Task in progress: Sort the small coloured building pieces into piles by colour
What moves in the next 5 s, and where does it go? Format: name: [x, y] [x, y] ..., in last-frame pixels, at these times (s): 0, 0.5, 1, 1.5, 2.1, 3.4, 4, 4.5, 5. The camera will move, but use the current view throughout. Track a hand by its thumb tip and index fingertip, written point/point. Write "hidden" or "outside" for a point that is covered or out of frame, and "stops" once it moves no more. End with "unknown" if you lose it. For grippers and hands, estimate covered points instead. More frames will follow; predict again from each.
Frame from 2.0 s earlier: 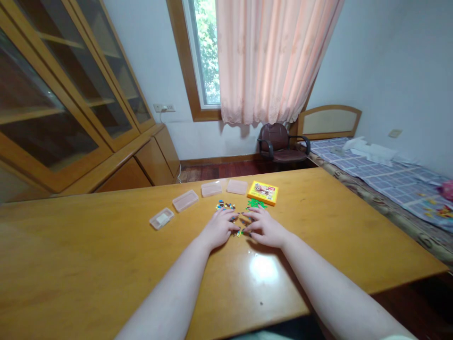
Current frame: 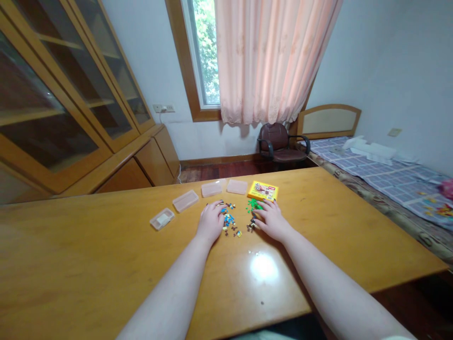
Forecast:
pile of mixed-colour building pieces: [231, 220] [230, 220] [230, 220] [227, 219] [220, 215] [223, 223] [227, 222] stops
left hand: [220, 214]/[227, 207] [220, 214]/[227, 207] [220, 214]/[227, 207] [215, 210]/[216, 201] [209, 202]/[213, 198] [215, 205]/[215, 200] stops
right hand: [253, 221]/[252, 213] [249, 221]/[247, 208] [247, 220]/[247, 207] [242, 236]/[241, 215] [218, 232]/[219, 212] [227, 218]/[225, 206] [244, 216]/[242, 202] [257, 205]/[259, 190] [259, 207]/[259, 193]

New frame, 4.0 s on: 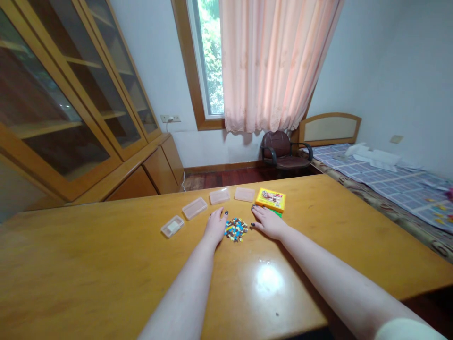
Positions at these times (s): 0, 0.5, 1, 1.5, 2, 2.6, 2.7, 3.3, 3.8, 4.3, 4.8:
right hand: [253, 224]/[251, 210] [265, 213]/[266, 198] [268, 214]/[267, 200] [258, 211]/[256, 201] [245, 228]/[245, 213] [252, 220]/[256, 209] [254, 219]/[256, 207] [259, 223]/[262, 211] [285, 208]/[282, 203] [299, 211]/[296, 213] [291, 221]/[288, 221]

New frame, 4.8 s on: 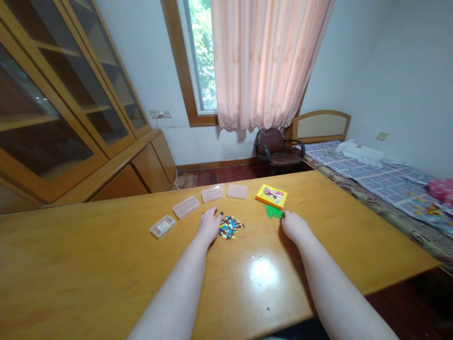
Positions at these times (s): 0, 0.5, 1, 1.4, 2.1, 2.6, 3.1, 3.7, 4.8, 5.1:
left hand: [220, 214]/[218, 207] [220, 214]/[217, 207] [220, 214]/[218, 208] [220, 215]/[218, 208] [220, 215]/[218, 208] [208, 219]/[212, 208] [224, 222]/[222, 208] [231, 225]/[227, 210] [216, 217]/[221, 214] [218, 217]/[222, 210]
right hand: [282, 217]/[280, 217] [283, 219]/[281, 221] [275, 221]/[284, 216] [262, 225]/[280, 214] [259, 226]/[273, 212] [225, 240]/[227, 212] [238, 213]/[231, 209] [236, 212]/[232, 208] [231, 213]/[230, 206] [229, 217]/[225, 208]

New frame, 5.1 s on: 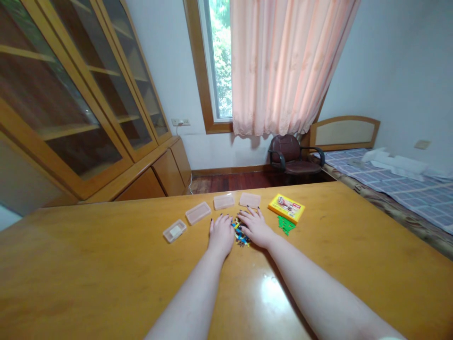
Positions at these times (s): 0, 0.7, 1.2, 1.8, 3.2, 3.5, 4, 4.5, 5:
right hand: [241, 227]/[238, 217] [240, 228]/[237, 218] [238, 226]/[236, 214] [246, 218]/[242, 218] [243, 222]/[240, 222] [243, 221]/[241, 220] [242, 225]/[238, 219] [248, 216]/[243, 216] [249, 223]/[244, 215]

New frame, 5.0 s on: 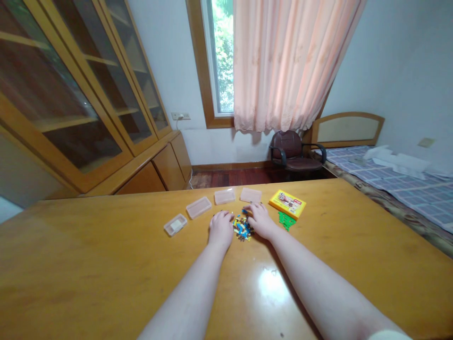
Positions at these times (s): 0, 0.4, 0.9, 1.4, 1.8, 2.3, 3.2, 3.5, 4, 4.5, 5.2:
right hand: [250, 217]/[245, 210] [247, 222]/[241, 210] [245, 222]/[240, 211] [246, 220]/[239, 211] [248, 218]/[241, 212] [251, 214]/[245, 215] [249, 217]/[242, 218] [246, 220]/[238, 218] [244, 219]/[240, 219] [244, 221]/[239, 219] [242, 222]/[237, 216]

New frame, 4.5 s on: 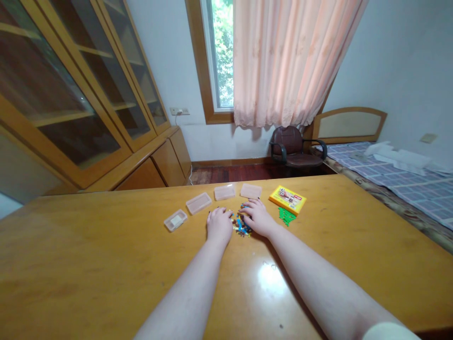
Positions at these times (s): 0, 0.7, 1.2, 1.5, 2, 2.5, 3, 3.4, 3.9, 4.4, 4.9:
left hand: [228, 218]/[232, 213] [229, 217]/[236, 213] [232, 219]/[239, 217] [235, 222]/[242, 216] [240, 226]/[246, 216] [244, 227]/[249, 216] [238, 222]/[242, 213] [236, 223]/[243, 220] [237, 222]/[244, 224] [236, 222]/[242, 217] [226, 217]/[231, 214]
right hand: [243, 218]/[238, 215] [242, 218]/[237, 212] [249, 207]/[246, 215] [253, 205]/[251, 217] [253, 205]/[251, 216] [250, 207]/[250, 219] [254, 203]/[251, 210] [252, 205]/[253, 215] [249, 209]/[250, 220] [249, 208]/[249, 219] [244, 212]/[245, 220]

